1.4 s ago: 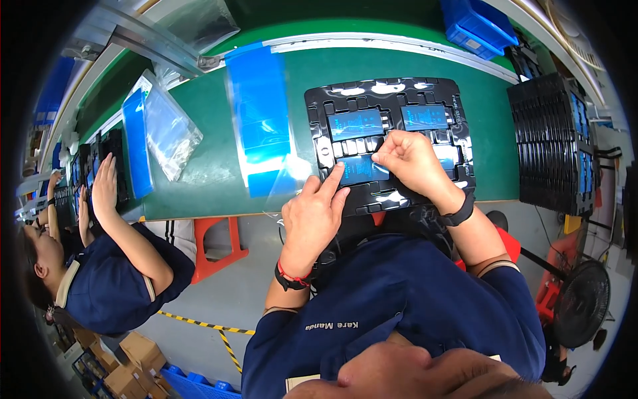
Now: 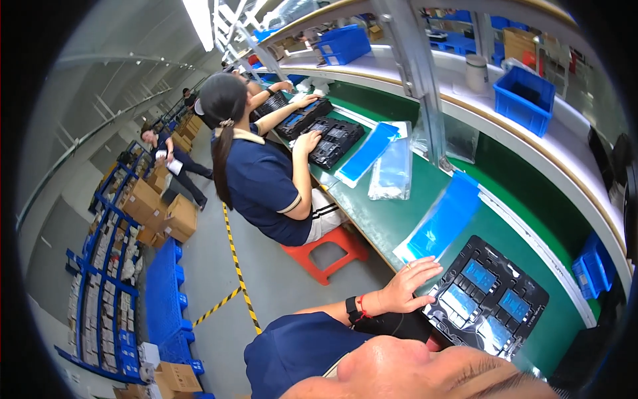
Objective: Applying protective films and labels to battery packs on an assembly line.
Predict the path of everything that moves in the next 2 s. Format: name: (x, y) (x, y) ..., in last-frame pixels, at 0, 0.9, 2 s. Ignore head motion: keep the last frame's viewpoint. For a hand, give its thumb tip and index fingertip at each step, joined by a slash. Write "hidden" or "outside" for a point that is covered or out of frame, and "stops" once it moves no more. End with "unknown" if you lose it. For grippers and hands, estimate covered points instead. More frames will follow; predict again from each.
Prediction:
left hand: (436, 302)/(442, 270) (440, 317)/(445, 290) (422, 312)/(449, 303)
right hand: (521, 390)/(516, 390) (477, 385)/(476, 382) outside

